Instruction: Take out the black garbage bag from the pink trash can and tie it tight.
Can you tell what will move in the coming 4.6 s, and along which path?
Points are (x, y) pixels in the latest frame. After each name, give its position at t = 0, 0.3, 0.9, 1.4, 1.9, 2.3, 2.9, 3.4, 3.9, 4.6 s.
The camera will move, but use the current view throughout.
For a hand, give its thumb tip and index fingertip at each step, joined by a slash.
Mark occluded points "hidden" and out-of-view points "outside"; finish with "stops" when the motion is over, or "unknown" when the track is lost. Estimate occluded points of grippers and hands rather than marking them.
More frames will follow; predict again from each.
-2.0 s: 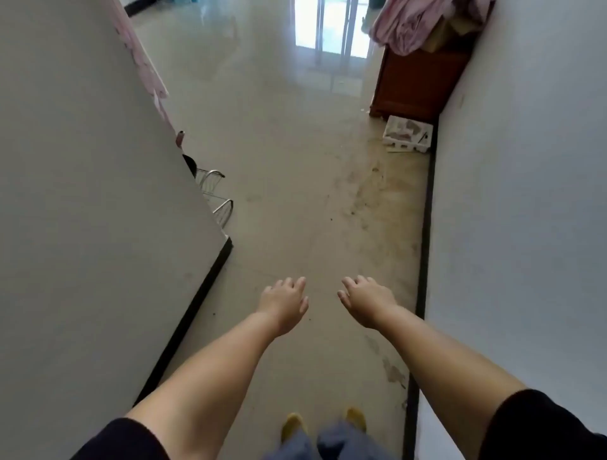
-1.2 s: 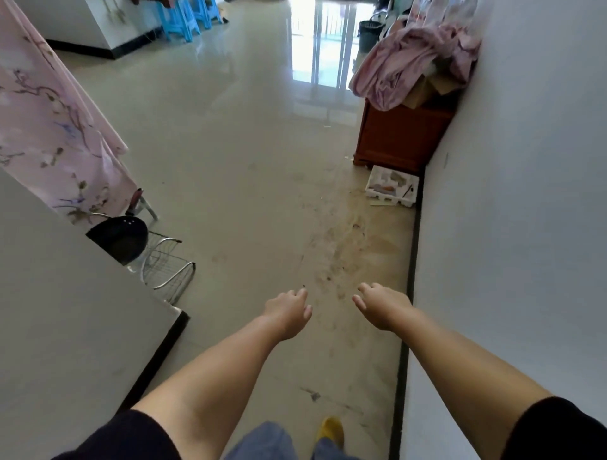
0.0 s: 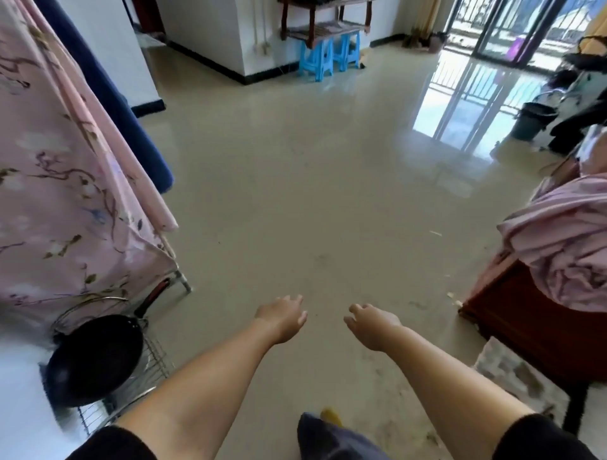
left hand: (304, 310)/(297, 300) (270, 240)/(264, 239) (214, 151)/(210, 156) (193, 106)/(188, 112) (156, 77)/(153, 83) (137, 61)/(134, 67) (105, 55)/(103, 61) (104, 78)/(103, 83) (105, 105)/(105, 112) (108, 108)/(118, 110)
right hand: (353, 319)/(346, 315) (312, 239)/(310, 239) (245, 146)/(251, 150) (221, 101)/(225, 105) (182, 75)/(185, 80) (162, 57)/(166, 63) (129, 49)/(133, 54) (119, 71)/(124, 76) (122, 99)/(125, 105) (130, 101)/(131, 103)

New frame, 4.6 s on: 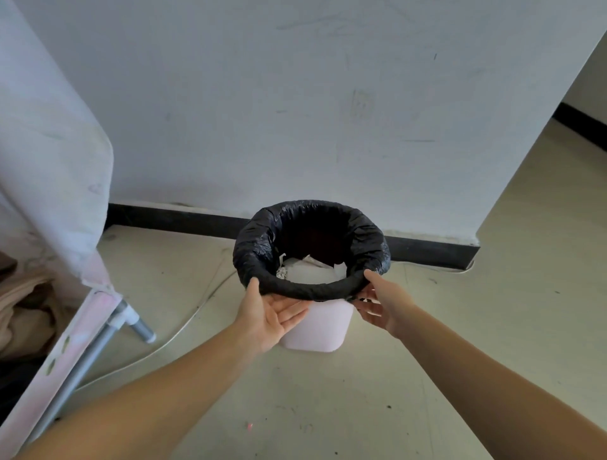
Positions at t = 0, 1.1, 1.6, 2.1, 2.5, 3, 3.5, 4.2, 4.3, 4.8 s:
black garbage bag: (311, 248) (314, 257) (315, 258) (323, 251) (317, 241) (324, 246) (339, 257) (301, 252) (297, 252) (309, 248)
pink trash can: (314, 304) (314, 304) (314, 304) (314, 304) (314, 304) (314, 304) (341, 301) (299, 288) stops
left hand: (261, 276)/(294, 289) (279, 285)/(287, 286) (281, 285)/(291, 288) (273, 247)/(286, 248) (316, 259)/(329, 259) (262, 238)/(273, 230) (270, 248)/(283, 243) (225, 248)/(231, 242) (208, 246)/(213, 240) (293, 251)/(306, 251)
right hand: (363, 275)/(358, 290) (364, 292)/(365, 312) (364, 295)/(365, 296) (394, 243)/(382, 233) (328, 271)/(327, 247) (361, 262)/(346, 252) (354, 256)/(339, 245) (356, 258)/(345, 250) (356, 257)/(345, 249) (329, 244)/(313, 243)

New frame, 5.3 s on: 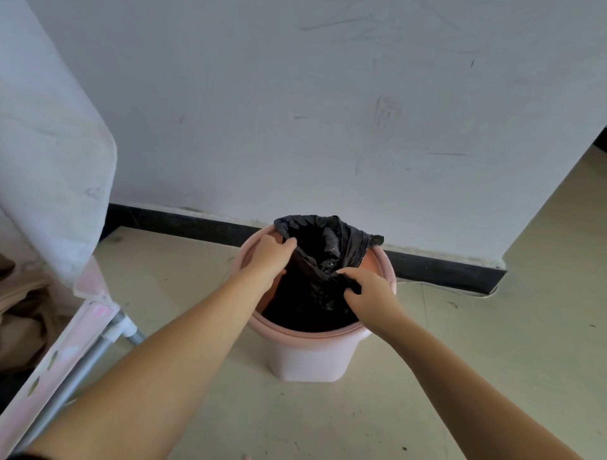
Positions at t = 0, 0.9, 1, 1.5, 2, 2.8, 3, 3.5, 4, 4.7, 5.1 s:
black garbage bag: (318, 270) (330, 275) (346, 279) (308, 296) (314, 267) (451, 278) (413, 352) (398, 392) (391, 391) (398, 374) (417, 380)
pink trash can: (313, 311) (313, 311) (313, 311) (313, 311) (309, 314) (305, 269) stops
left hand: (293, 240)/(290, 240) (376, 243)/(354, 235) (373, 260)/(364, 231) (312, 268)/(337, 253) (263, 304)/(252, 299) (296, 266)/(281, 268) (294, 266)/(286, 267) (397, 344)/(377, 313) (342, 323)/(361, 313) (299, 266)/(325, 262) (301, 257)/(344, 243)
right hand: (352, 286)/(327, 276) (332, 300)/(313, 289) (331, 306)/(308, 293) (324, 285)/(320, 245) (357, 228)/(339, 222) (508, 239)/(492, 231) (452, 312)/(433, 301) (409, 339)/(400, 332) (429, 377)/(413, 360) (466, 275)/(467, 284) (496, 235)/(507, 261)

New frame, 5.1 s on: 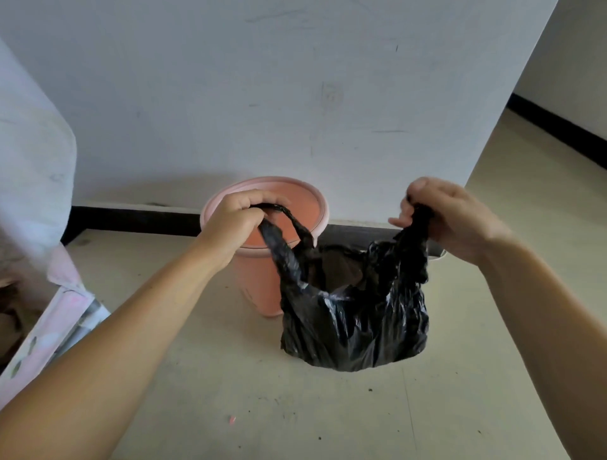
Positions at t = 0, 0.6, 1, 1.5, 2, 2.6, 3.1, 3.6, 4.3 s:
black garbage bag: (353, 304) (343, 328) (340, 336) (343, 338) (348, 355) (340, 357) (339, 366) (330, 355) (322, 359)
left hand: (256, 221)/(290, 205) (325, 234)/(356, 208) (318, 227)/(326, 225) (343, 272)/(354, 270) (334, 308)/(336, 308) (329, 280)/(332, 289) (255, 339)/(245, 342) (278, 291)/(268, 301) (336, 283)/(334, 290)
right hand: (400, 182)/(409, 201) (336, 228)/(327, 250) (340, 236)/(328, 267) (350, 227)/(326, 238) (353, 317)/(366, 327) (340, 291)/(336, 293) (448, 353)/(425, 354) (378, 270)/(381, 279) (342, 273)/(337, 284)

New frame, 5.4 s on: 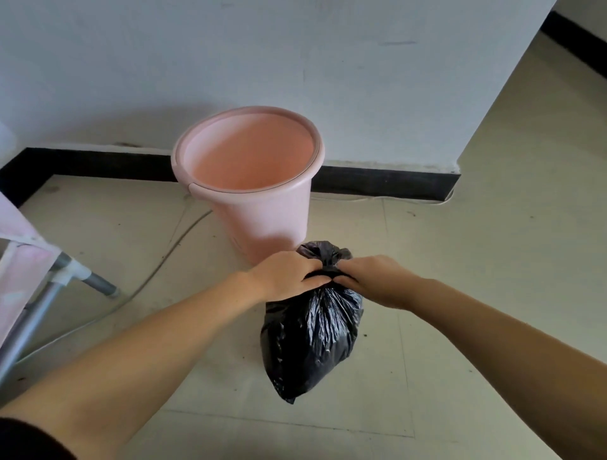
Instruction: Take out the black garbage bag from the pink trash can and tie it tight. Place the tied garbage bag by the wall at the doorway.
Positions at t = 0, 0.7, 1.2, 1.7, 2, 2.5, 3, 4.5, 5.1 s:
black garbage bag: (311, 322) (497, 74) hidden hidden hidden hidden hidden hidden hidden
left hand: (330, 273)/(321, 274) outside/(401, 32) unknown
right hand: (333, 275)/(344, 276) outside unknown

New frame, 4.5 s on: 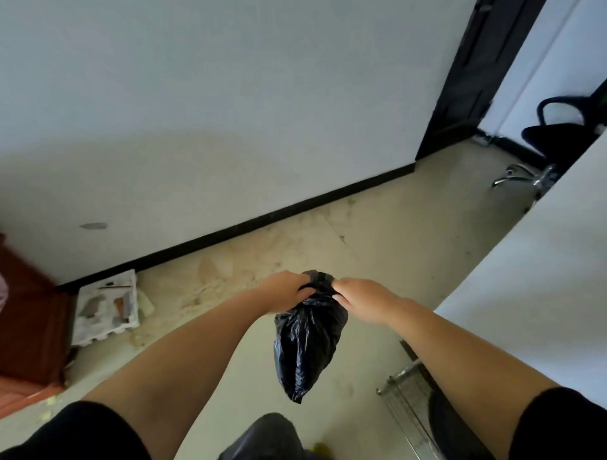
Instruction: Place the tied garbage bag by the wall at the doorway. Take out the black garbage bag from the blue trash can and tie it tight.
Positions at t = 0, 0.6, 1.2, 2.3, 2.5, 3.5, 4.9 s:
black garbage bag: (308, 337) (353, 187) (418, 135) (440, 108) (431, 120) (420, 134) hidden
left hand: (313, 287)/(305, 292) (368, 159)/(361, 166) (426, 115)/(419, 121) (435, 101)/(434, 105) (421, 111)/(423, 113) (423, 106)/(422, 109) (416, 134)/(408, 142)
right hand: (334, 292)/(342, 296) (380, 164)/(382, 170) (438, 117)/(438, 122) (443, 97)/(442, 104) (427, 115)/(429, 119) (425, 126)/(424, 127) (411, 130)/(402, 135)

